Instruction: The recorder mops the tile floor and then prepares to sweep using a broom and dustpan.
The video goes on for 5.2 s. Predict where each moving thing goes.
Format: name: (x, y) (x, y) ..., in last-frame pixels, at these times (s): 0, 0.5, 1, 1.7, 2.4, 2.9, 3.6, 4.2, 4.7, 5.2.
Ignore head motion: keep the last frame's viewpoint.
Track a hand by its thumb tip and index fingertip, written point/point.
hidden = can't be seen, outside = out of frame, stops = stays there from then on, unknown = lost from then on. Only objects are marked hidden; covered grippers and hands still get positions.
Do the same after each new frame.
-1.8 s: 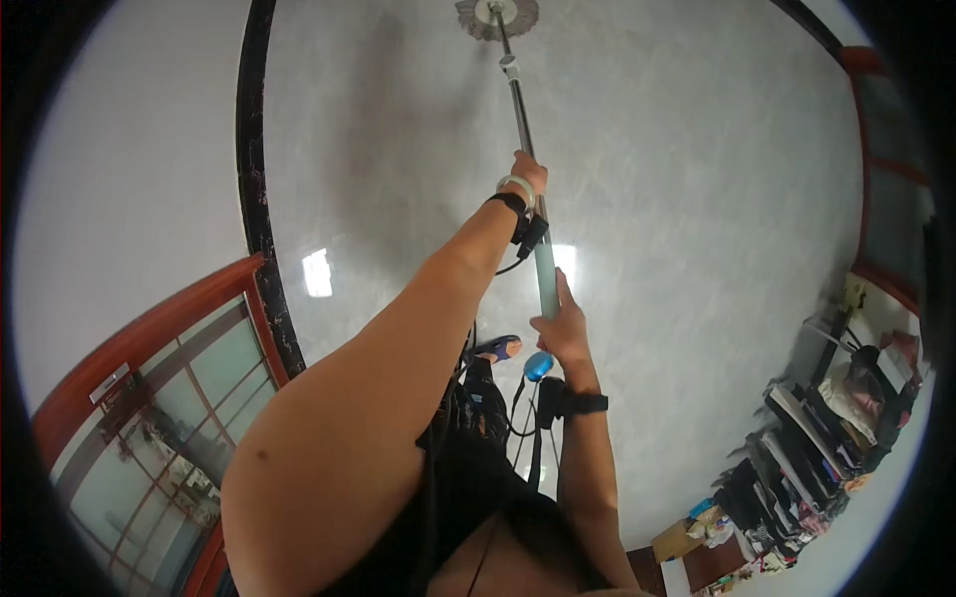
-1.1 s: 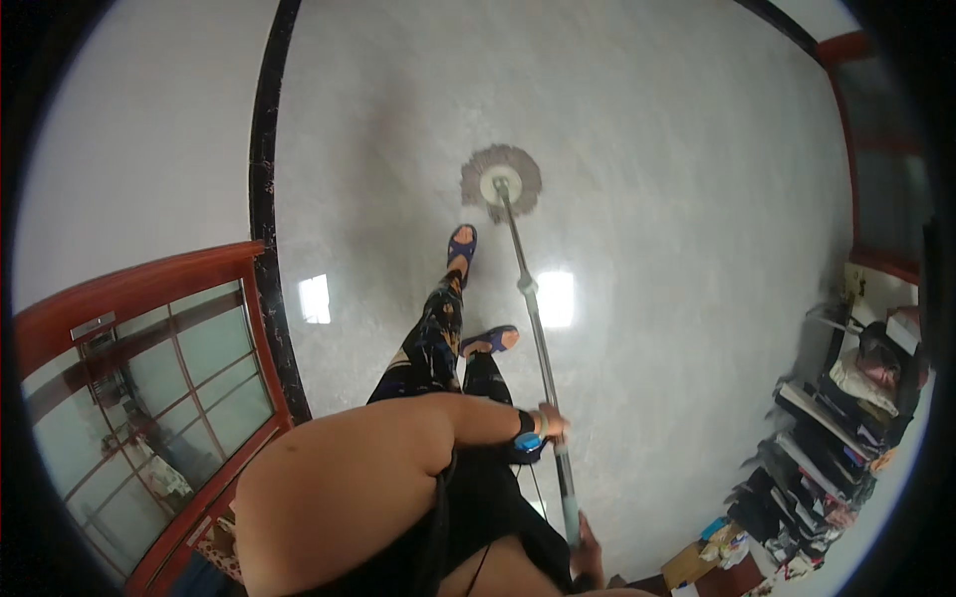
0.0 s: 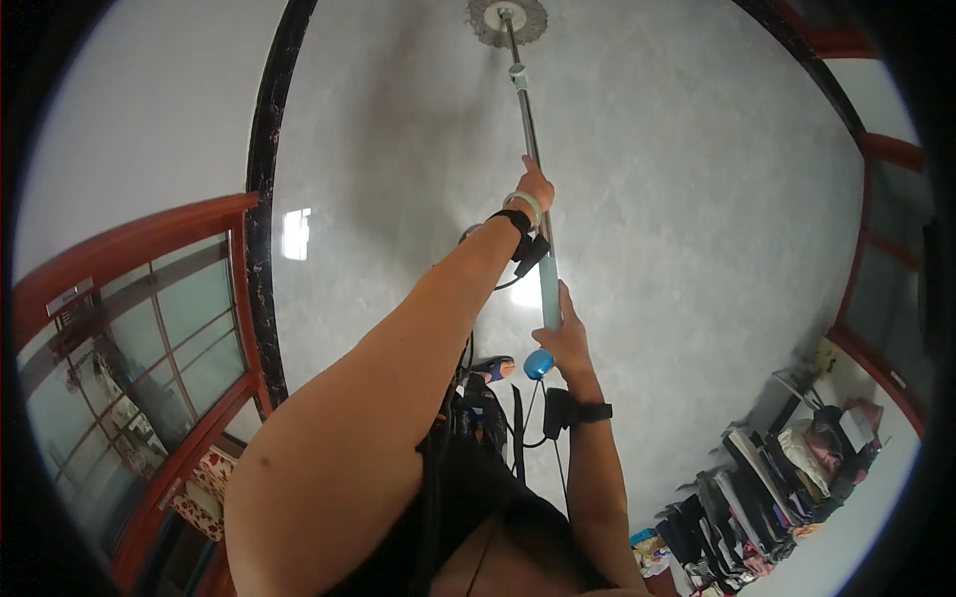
spin mop with round grey head and metal handle: (530, 137) (514, 301) (530, 378) (525, 382) (538, 176) (552, 224) (535, 385) (504, 349) (580, 392) (630, 436)
left hand: (544, 184)/(519, 154) (540, 334)/(535, 322) (542, 401)/(542, 384) (544, 392)/(533, 378) (554, 210)/(535, 197) (557, 260)/(529, 229) (548, 392)/(550, 390) (498, 322)/(505, 331) (567, 376)/(564, 379) (624, 441)/(616, 432)
right hand: (544, 332)/(567, 280) (557, 480)/(570, 440) (553, 535)/(576, 507) (548, 546)/(565, 512) (551, 359)/(570, 315) (549, 411)/(570, 368) (562, 516)/(571, 481) (589, 483)/(589, 450) (602, 530)/(615, 506) (597, 565)/(612, 543)

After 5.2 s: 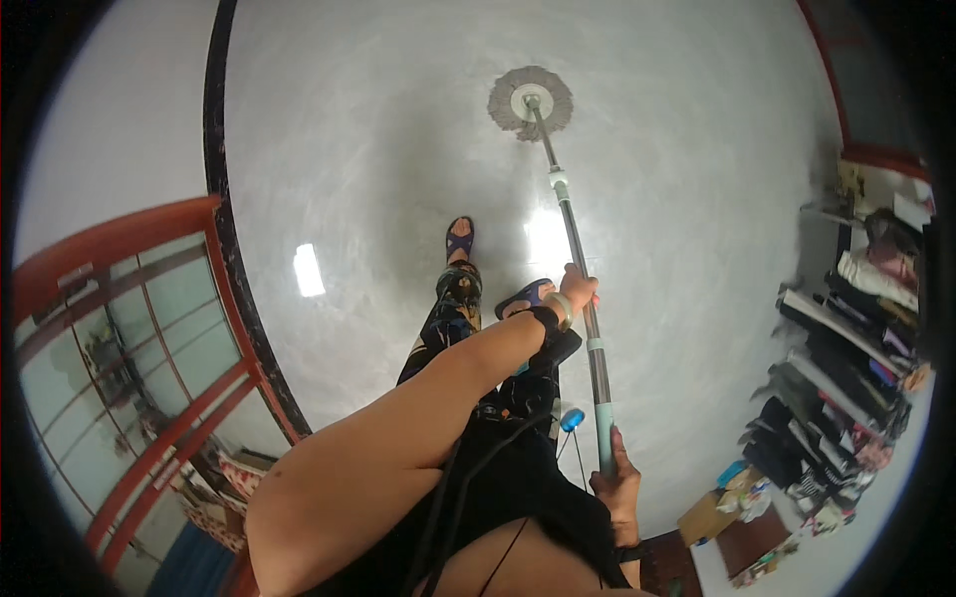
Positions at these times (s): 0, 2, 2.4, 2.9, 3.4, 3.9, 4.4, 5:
spin mop with round grey head and metal handle: (575, 246) (639, 310) (639, 307) (603, 335) (575, 385) (694, 316) (727, 284) (561, 225)
left hand: (593, 278)/(579, 271) (654, 339)/(648, 343) (654, 334)/(649, 336) (610, 318)/(611, 328) (559, 318)/(573, 325) (691, 304)/(686, 311) (747, 300)/(743, 304) (578, 216)/(573, 215)
right hand: (603, 478)/(617, 430) (647, 511)/(668, 483) (654, 504)/(672, 480) (725, 487)/(733, 462) (742, 487)/(744, 468) (772, 495)/(785, 462) (787, 480)/(798, 445) (726, 387)/(716, 335)

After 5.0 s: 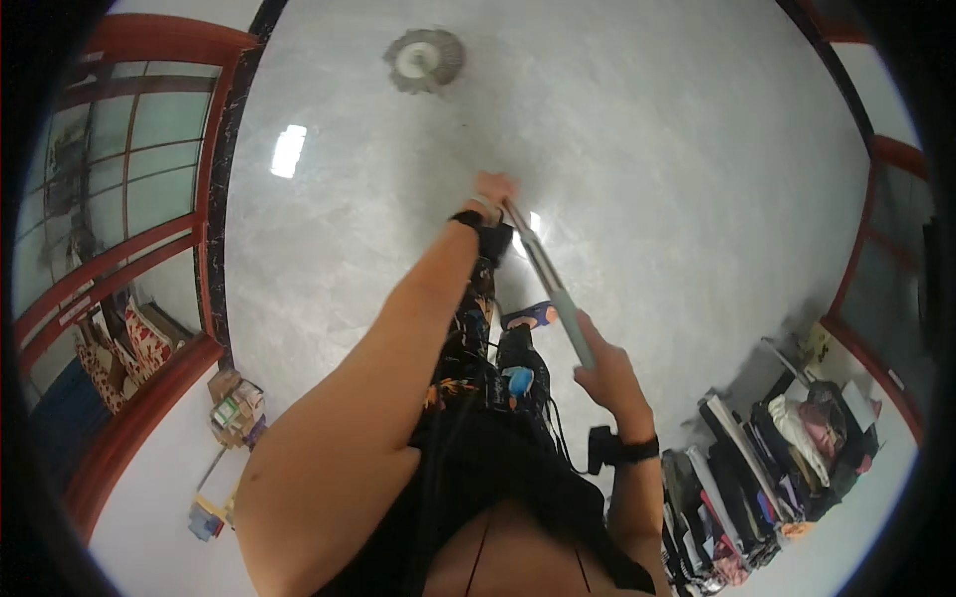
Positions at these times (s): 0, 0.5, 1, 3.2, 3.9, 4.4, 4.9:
spin mop with round grey head and metal handle: (490, 179) (478, 230) (637, 341) (497, 283) (535, 340) (648, 403) (491, 312)
left hand: (510, 195)/(506, 193) (499, 258)/(495, 250) (653, 364)/(649, 364) (519, 290)/(518, 285) (570, 350)/(565, 346) (675, 420)/(672, 422) (546, 314)/(543, 310)
right hand: (585, 368)/(587, 311) (608, 413)/(603, 370) (652, 531)/(671, 500) (606, 438)/(595, 399) (643, 482)/(641, 451) (687, 557)/(700, 529) (625, 466)/(617, 430)

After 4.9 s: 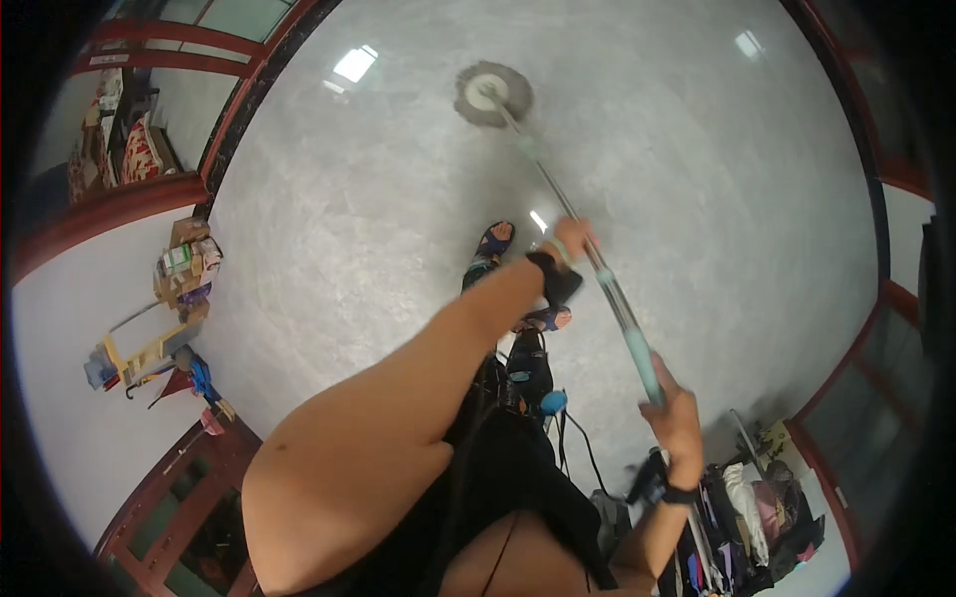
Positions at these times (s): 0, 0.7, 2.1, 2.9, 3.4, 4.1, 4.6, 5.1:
spin mop with round grey head and metal handle: (562, 199) (549, 265) (465, 200) (606, 429) (509, 281) (454, 289) (558, 438) (490, 345)
left hand: (593, 246)/(591, 242) (579, 305)/(571, 300) (483, 204)/(485, 214) (623, 451)/(621, 451) (557, 303)/(555, 306) (486, 304)/(486, 305) (581, 465)/(580, 465) (536, 362)/(536, 365)
right hand: (649, 411)/(658, 357) (625, 459)/(632, 418) (537, 372)/(535, 323) (606, 596)/(625, 571) (589, 484)/(596, 442) (531, 469)/(530, 431) outside/(579, 576) (543, 532)/(554, 500)

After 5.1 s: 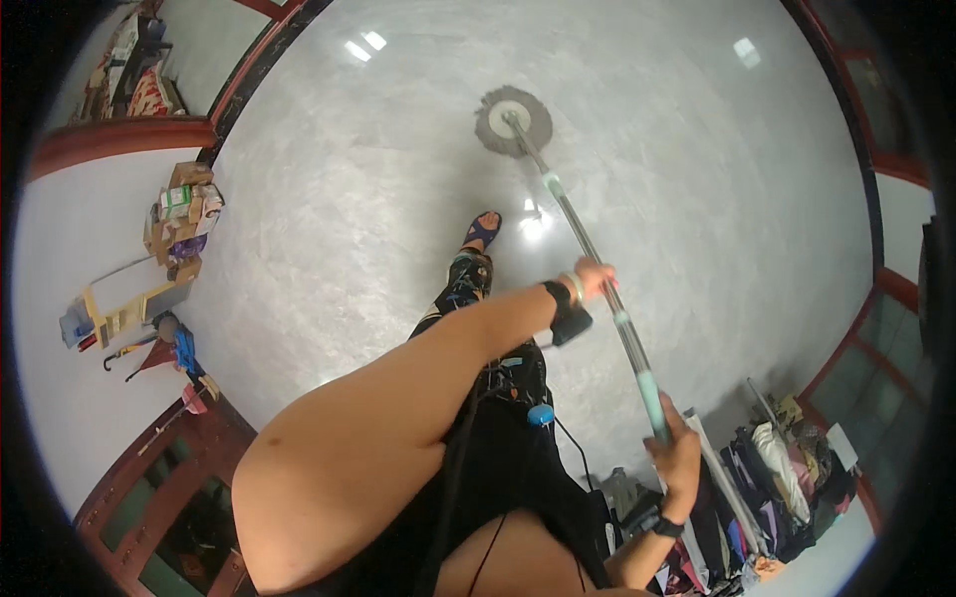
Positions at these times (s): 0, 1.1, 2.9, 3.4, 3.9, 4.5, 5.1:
spin mop with round grey head and metal handle: (581, 234) (569, 348) (533, 377) (543, 375) (418, 221) (465, 341) (527, 421)
left hand: (614, 271)/(613, 276) (583, 385)/(581, 386) (554, 411)/(552, 406) (576, 411)/(572, 411) (456, 239)/(453, 240) (496, 369)/(492, 357) (557, 448)/(554, 452)
right hand: (652, 449)/(666, 400) (591, 538)/(608, 505) (544, 559)/(561, 532) (564, 566)/(582, 537) (469, 400)/(467, 352) (498, 515)/(504, 486) (501, 594)/(524, 572)

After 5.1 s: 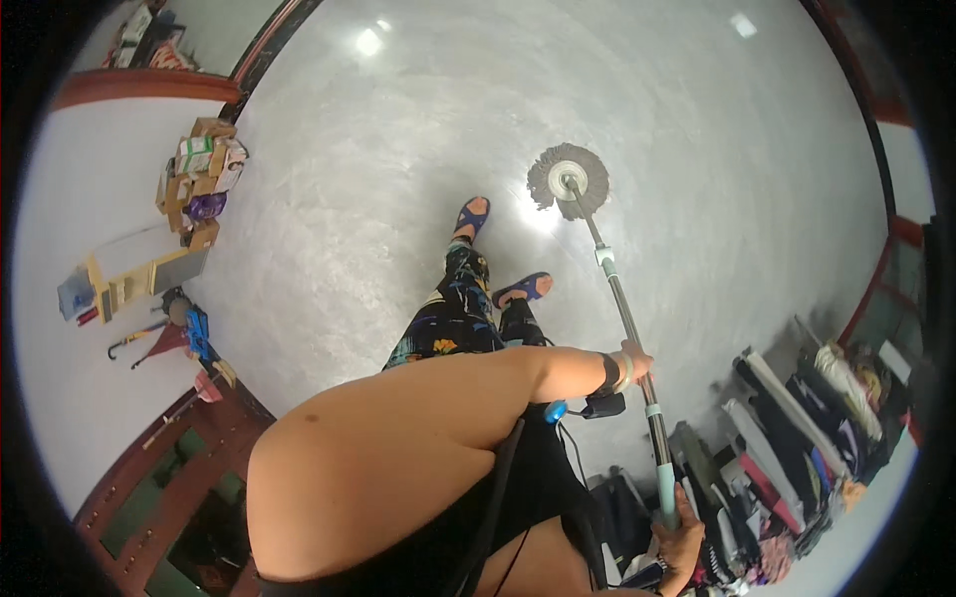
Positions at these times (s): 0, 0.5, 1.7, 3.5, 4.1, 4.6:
spin mop with round grey head and metal handle: (623, 306) (430, 135) (597, 350) (555, 379) (340, 194) (374, 269)
left hand: (652, 349)/(649, 355) (490, 164)/(485, 164) (626, 385)/(621, 381) (592, 414)/(589, 411) (390, 202)/(388, 202) (422, 281)/(420, 278)
right hand: (660, 530)/(683, 487) (538, 293)/(527, 231) (623, 556)/(644, 519) (593, 571)/(609, 539) (411, 340)/(395, 289) (471, 428)/(451, 389)

